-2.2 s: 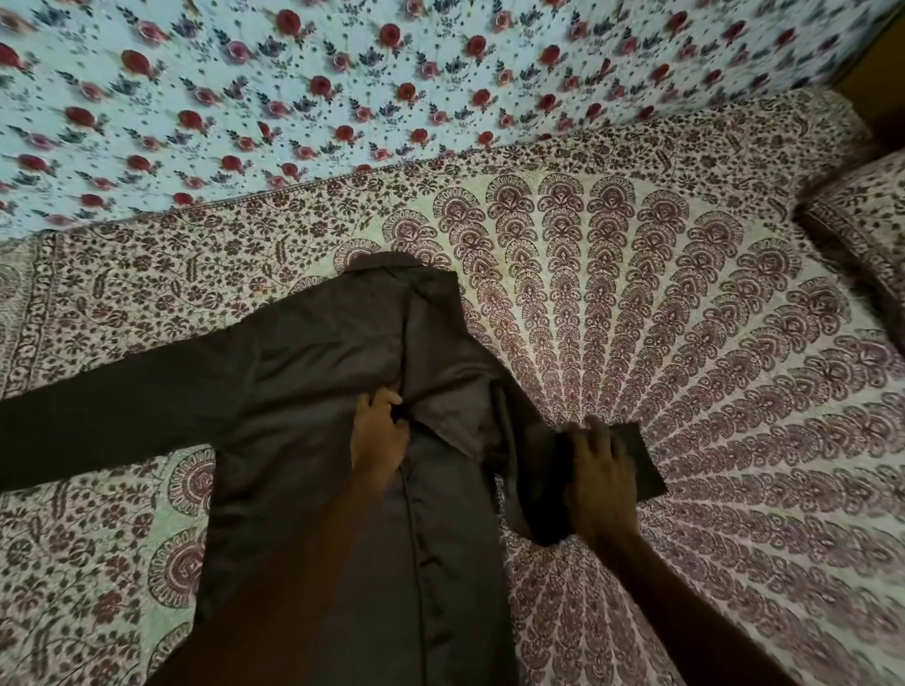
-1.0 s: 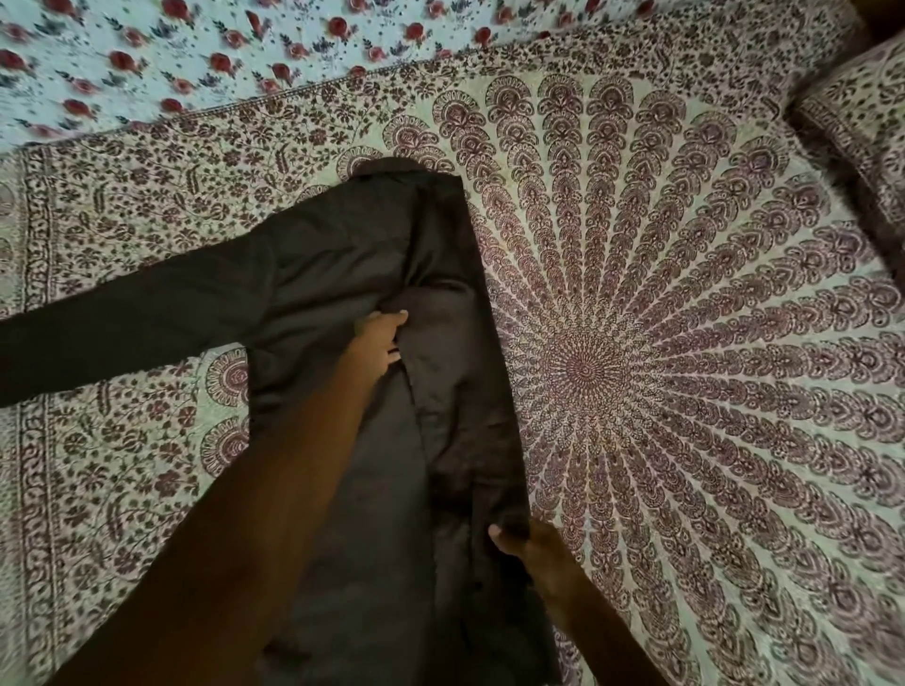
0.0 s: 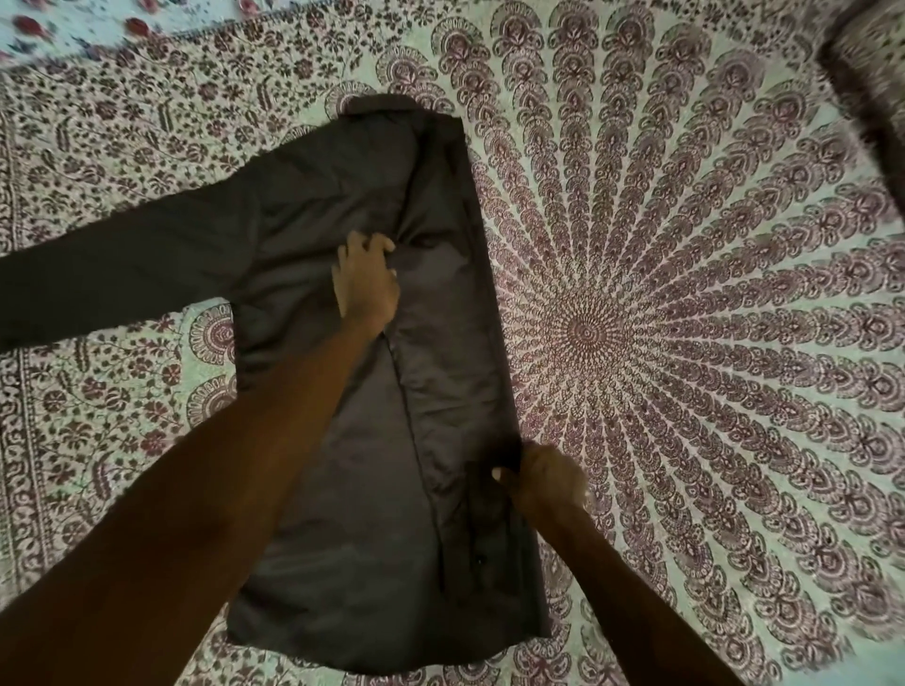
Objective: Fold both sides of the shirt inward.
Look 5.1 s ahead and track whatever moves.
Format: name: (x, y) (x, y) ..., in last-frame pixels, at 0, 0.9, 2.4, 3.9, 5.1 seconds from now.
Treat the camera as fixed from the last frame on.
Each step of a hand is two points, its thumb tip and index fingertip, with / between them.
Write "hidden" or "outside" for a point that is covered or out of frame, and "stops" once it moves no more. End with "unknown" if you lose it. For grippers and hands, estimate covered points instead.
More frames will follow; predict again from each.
dark brown long-sleeved shirt: (379, 361) (377, 329) (380, 321) (390, 311) (390, 316)
left hand: (389, 272)/(386, 248) (389, 267)/(377, 260) (421, 221)/(415, 237) (420, 207)/(407, 208) (431, 192)/(446, 153)
right hand: (496, 469)/(522, 457) (418, 151)/(429, 162) (455, 149)/(454, 145) (460, 211)/(475, 213) (469, 342)/(475, 342)

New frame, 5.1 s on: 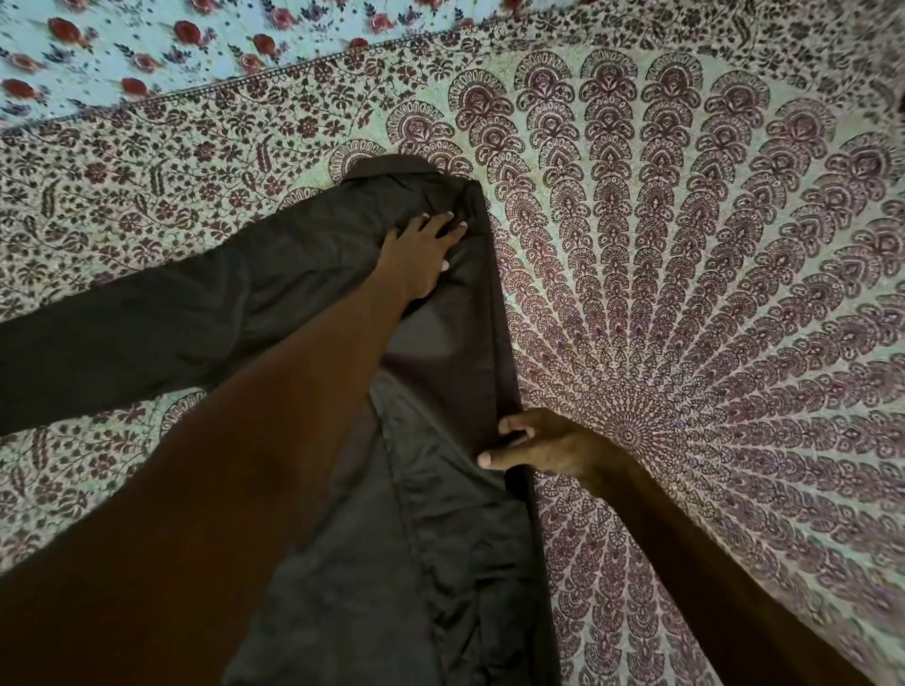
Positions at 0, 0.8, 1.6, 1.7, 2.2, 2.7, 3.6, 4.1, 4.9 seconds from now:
dark brown long-sleeved shirt: (389, 417) (391, 426) (374, 458) (374, 456) (377, 457) (374, 459) (378, 435) (372, 430) (374, 428)
left hand: (443, 263)/(461, 220) (443, 263)/(462, 221) (476, 409)/(459, 336) (476, 408)/(459, 335) (499, 482)/(472, 415) (491, 509)/(470, 430) (390, 356)/(381, 377) (376, 351)/(364, 353) (419, 398)/(408, 338)
right hand: (482, 463)/(490, 457) (492, 503)/(509, 510) (505, 616)/(503, 568) (507, 629)/(510, 589) (511, 667)/(527, 622) (512, 672)/(549, 625) (427, 284)/(438, 250) (434, 267)/(444, 225) (447, 236)/(477, 198)

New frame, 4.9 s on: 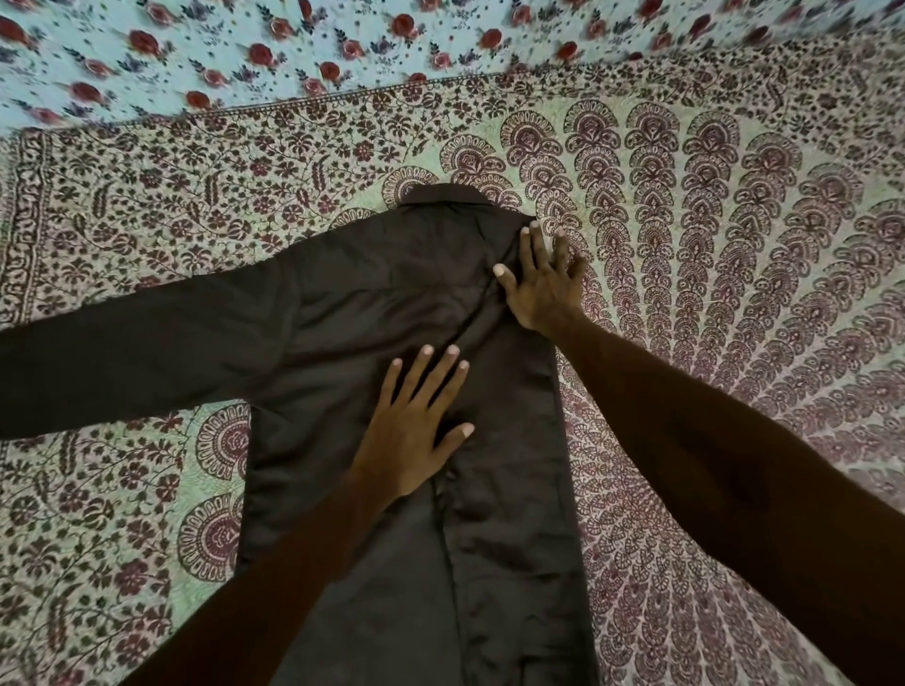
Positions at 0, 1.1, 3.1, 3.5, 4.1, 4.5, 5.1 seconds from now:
dark brown long-sleeved shirt: (417, 453) (419, 498) (393, 506) (454, 504) (475, 492) (476, 510) (465, 536)
left hand: (468, 425)/(459, 365) (496, 546)/(486, 473) (258, 253)/(226, 216) unknown
right hand: (499, 266)/(529, 233) (495, 651)/(538, 586) (247, 602)/(258, 608) (415, 596)/(416, 608) (485, 600)/(489, 609) (441, 636)/(492, 615) outside

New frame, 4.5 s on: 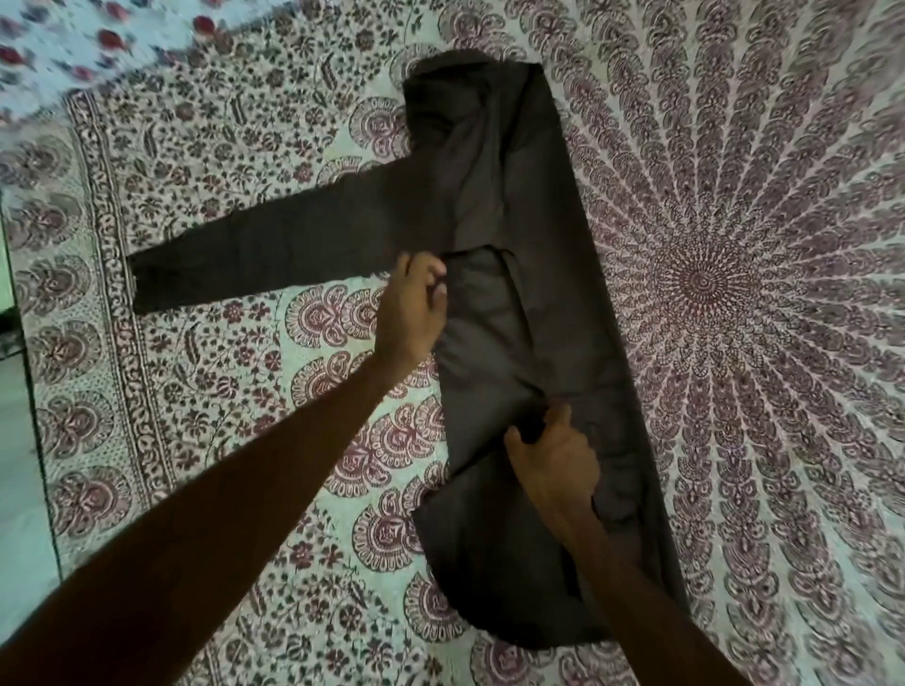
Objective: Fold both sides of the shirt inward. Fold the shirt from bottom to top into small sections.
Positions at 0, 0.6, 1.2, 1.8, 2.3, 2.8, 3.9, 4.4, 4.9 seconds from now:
dark brown long-sleeved shirt: (526, 332) (519, 343) (526, 351) (516, 344) (500, 323) (483, 341) (521, 318) (520, 316) (519, 327)
left hand: (438, 286)/(441, 275) (470, 510)/(473, 509) (493, 569)/(496, 558) (341, 306)/(336, 273) (258, 249)/(238, 206) (382, 300)/(393, 305) (461, 188)/(460, 198) unknown
right hand: (513, 426)/(553, 412) (550, 509)/(558, 499) (562, 590)/(587, 580) (438, 329)/(438, 341) (362, 262)/(362, 265) (414, 350)/(384, 358) (511, 469)/(525, 474) (516, 468)/(525, 463) (512, 342)/(528, 357)

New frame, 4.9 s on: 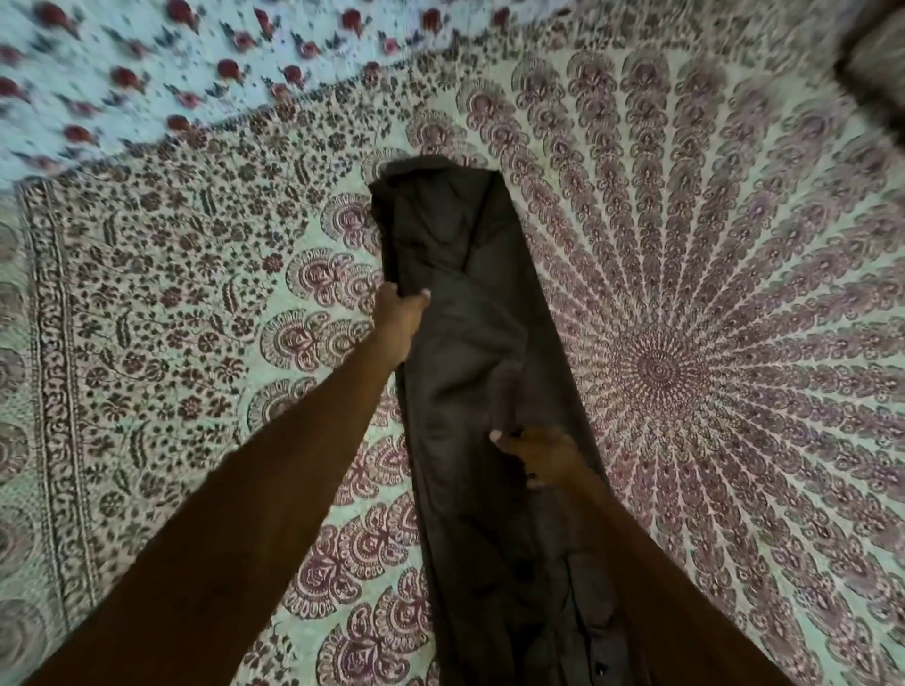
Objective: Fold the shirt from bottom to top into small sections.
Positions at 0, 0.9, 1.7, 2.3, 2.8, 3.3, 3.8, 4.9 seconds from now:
dark brown long-sleeved shirt: (492, 417) (472, 370) (478, 380) (494, 401) (494, 428) (497, 433) (500, 454) (483, 388)
left hand: (429, 293)/(418, 292) (382, 209)/(370, 184) (399, 266)/(393, 288) (408, 326)/(393, 308) (454, 496)/(443, 499) (490, 665)/(483, 642) (467, 635)/(431, 592) (439, 288)/(435, 253)
right hand: (487, 436)/(503, 451) (468, 266)/(478, 273) (487, 301)/(490, 300) (505, 413)/(522, 416) (518, 510)/(527, 525) (537, 649)/(557, 664) (542, 624)/(560, 600) (455, 319)/(473, 280)

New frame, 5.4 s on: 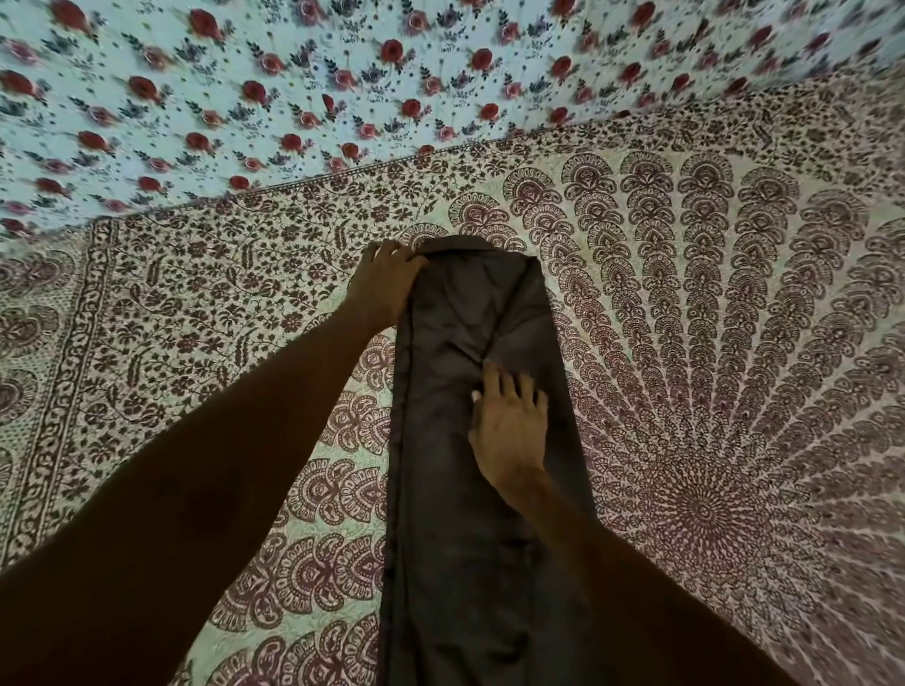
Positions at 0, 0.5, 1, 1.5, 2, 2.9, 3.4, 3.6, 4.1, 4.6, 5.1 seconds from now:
left hand: (407, 291)/(422, 256) (397, 263)/(402, 247) (401, 271)/(405, 254) (430, 284)/(437, 284) (448, 286)/(442, 317) (401, 293)/(399, 286) (401, 278)/(386, 282) (366, 262)/(361, 264) (398, 293)/(399, 287) (427, 331)/(430, 327) (426, 335)/(431, 333)
right hand: (477, 395)/(491, 370) (514, 384)/(515, 376) (500, 354)/(504, 364) (497, 355)/(506, 353) (428, 424)/(451, 375) (400, 475)/(397, 435) (389, 475)/(385, 434) (382, 469)/(378, 427) (495, 409)/(501, 394) (499, 407)/(489, 429) (463, 446)/(467, 460)

